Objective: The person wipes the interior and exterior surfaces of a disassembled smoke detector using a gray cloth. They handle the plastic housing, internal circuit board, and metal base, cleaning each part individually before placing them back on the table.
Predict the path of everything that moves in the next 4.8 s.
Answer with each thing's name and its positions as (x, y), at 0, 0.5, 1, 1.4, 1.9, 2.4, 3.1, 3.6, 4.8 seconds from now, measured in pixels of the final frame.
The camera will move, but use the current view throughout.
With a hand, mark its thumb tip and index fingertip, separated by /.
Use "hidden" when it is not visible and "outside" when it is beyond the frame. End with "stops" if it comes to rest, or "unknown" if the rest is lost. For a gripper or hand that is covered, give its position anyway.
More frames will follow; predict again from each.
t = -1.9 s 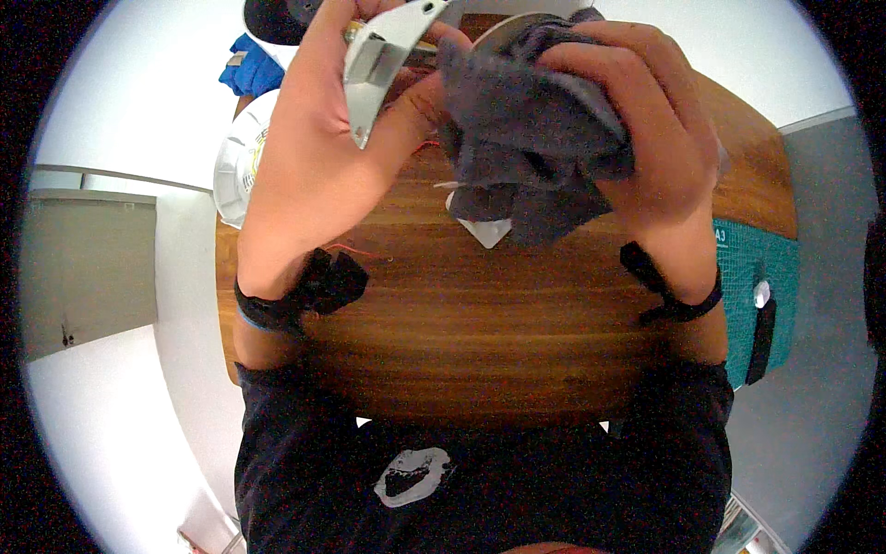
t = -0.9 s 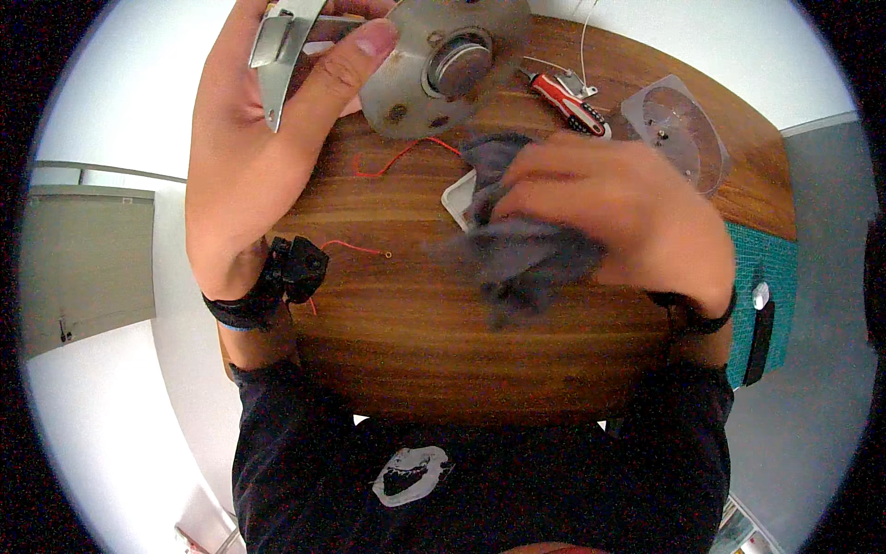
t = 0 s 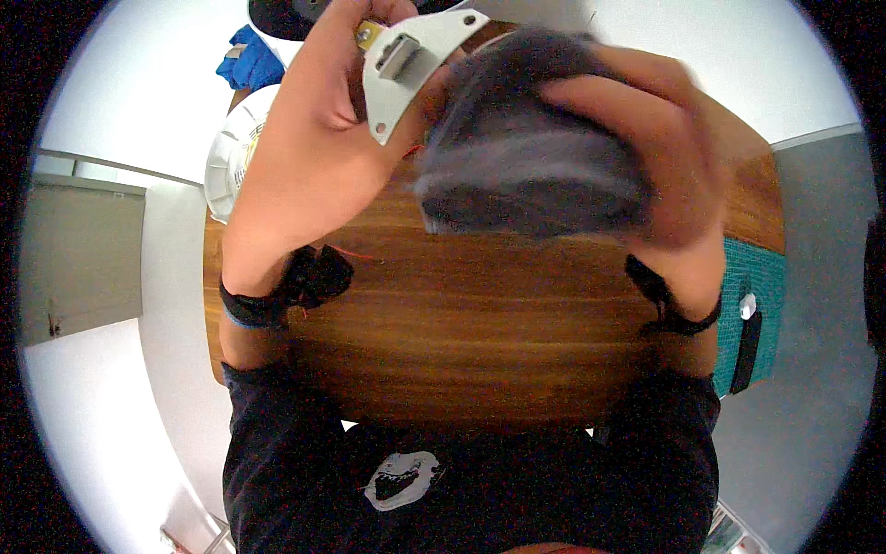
gray cloth: (526, 145) (477, 216) (617, 141) (619, 147) (601, 151) (603, 149) (516, 237) (516, 243) (517, 247)
round metal base plate with attached lever bracket: (478, 76) (514, 75) (452, 179) (487, 213) (488, 240) (484, 233) (465, 236) (464, 236) (470, 232)
small white plastic panel with circuit board: (549, 144) (547, 153) (545, 164) stops
left hand: (473, 57)/(423, 29) (456, 64)/(423, 37) (444, 186)/(475, 130) (469, 223)/(510, 184) (490, 235)/(508, 199) (435, 192)/(473, 154) (437, 196)/(457, 151) (418, 212)/(461, 188) (411, 186)/(451, 167)
right hand: (598, 139)/(593, 62) (527, 212)/(503, 183) (667, 117)/(665, 73) (660, 112)/(662, 69) (638, 117)/(639, 70) (639, 119)/(634, 72) (552, 233)/(502, 201) (547, 224)/(504, 198) (556, 243)/(520, 205)

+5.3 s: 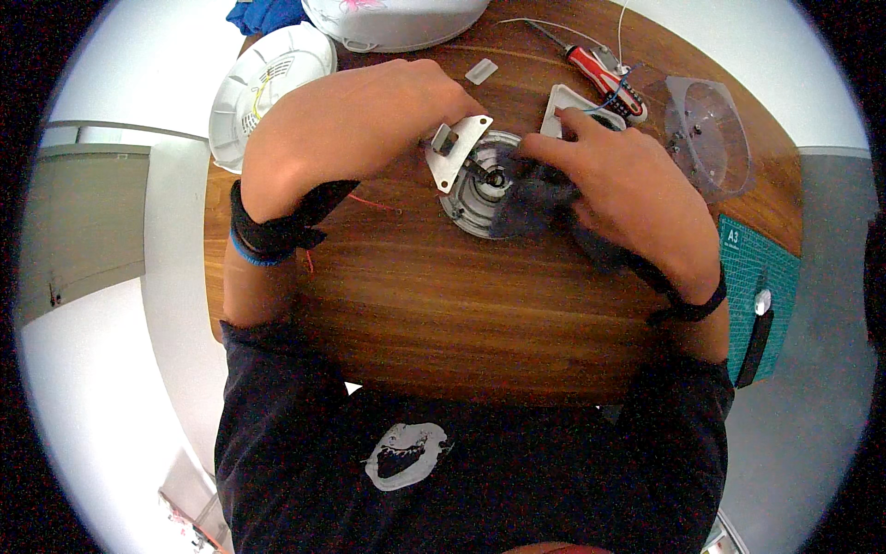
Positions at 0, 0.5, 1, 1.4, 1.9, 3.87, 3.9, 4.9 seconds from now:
gray cloth: (543, 205) (542, 206) (542, 216) (553, 234) (561, 211) (575, 211) (581, 207) (663, 158)
round metal base plate with attached lever bracket: (490, 184) (490, 185) (489, 185) (491, 187) (498, 184) (502, 183) (502, 183) (512, 186)
left hand: (428, 127)/(468, 120) (431, 133)/(470, 124) (436, 145)/(474, 124) (432, 133)/(474, 126) (432, 150)/(478, 131) (428, 152)/(484, 128) (428, 151)/(484, 128) (464, 161)/(502, 137)
right hand: (586, 185)/(536, 141) (581, 197)/(528, 130) (580, 209)/(533, 165) (578, 235)/(546, 199) (528, 252)/(495, 215) (610, 198)/(581, 174) (611, 192)/(581, 168) (699, 150)/(695, 110)

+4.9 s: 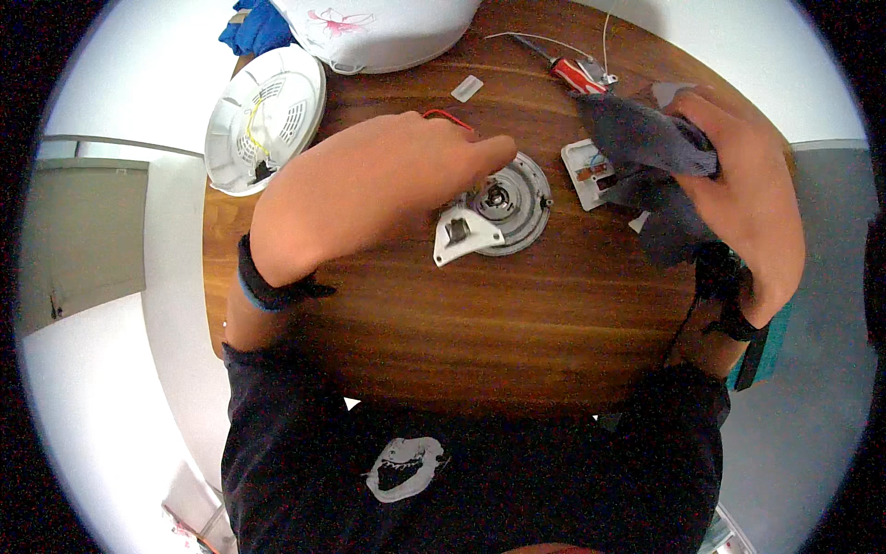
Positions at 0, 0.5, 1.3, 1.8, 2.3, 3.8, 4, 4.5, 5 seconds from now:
gray cloth: (651, 166) (646, 177) (517, 217) (503, 217) (504, 223) (584, 191) (594, 195) (594, 193) (592, 200)
round metal base plate with attached lever bracket: (500, 202) (500, 202) (486, 207) (478, 206) (480, 209) (455, 209) (459, 210) (452, 212) (450, 213)
left hand: (451, 180)/(488, 154) (448, 199)/(479, 186) (433, 172)/(480, 140) (437, 159)/(484, 131) (449, 165)/(494, 142) (459, 263)/(463, 230) (460, 291)/(473, 234) (437, 289)/(466, 239) (425, 284)/(452, 243)
right hand: (688, 156)/(682, 116) (674, 160)/(664, 115) (552, 226)/(502, 182) (540, 208)/(489, 168) (538, 214)/(490, 190) (565, 196)/(524, 172) (558, 224)/(521, 198) (556, 238)/(496, 213) (552, 257)/(492, 219)

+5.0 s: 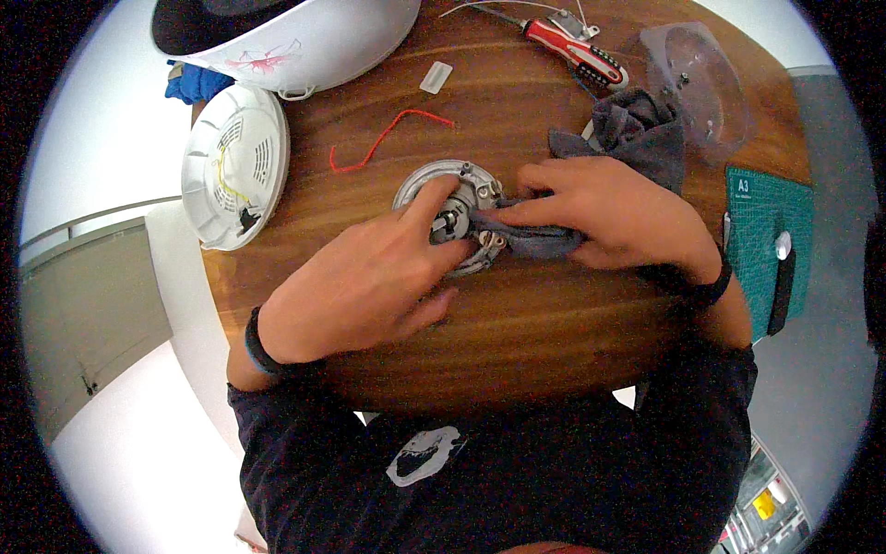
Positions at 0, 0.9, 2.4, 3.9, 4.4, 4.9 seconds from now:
gray cloth: (595, 173) (594, 172) (588, 194) (588, 215) (585, 213) (593, 180)
left hand: (437, 296)/(456, 248) (435, 296)/(482, 238) (430, 297)/(486, 234) (429, 274)/(434, 257) (429, 271)/(438, 254) (433, 270)/(488, 233)
right hand: (564, 240)/(493, 214) (552, 231)/(498, 206) (507, 224)/(510, 198) (500, 229)/(502, 213) (500, 218)/(499, 186) (571, 163)/(565, 126)

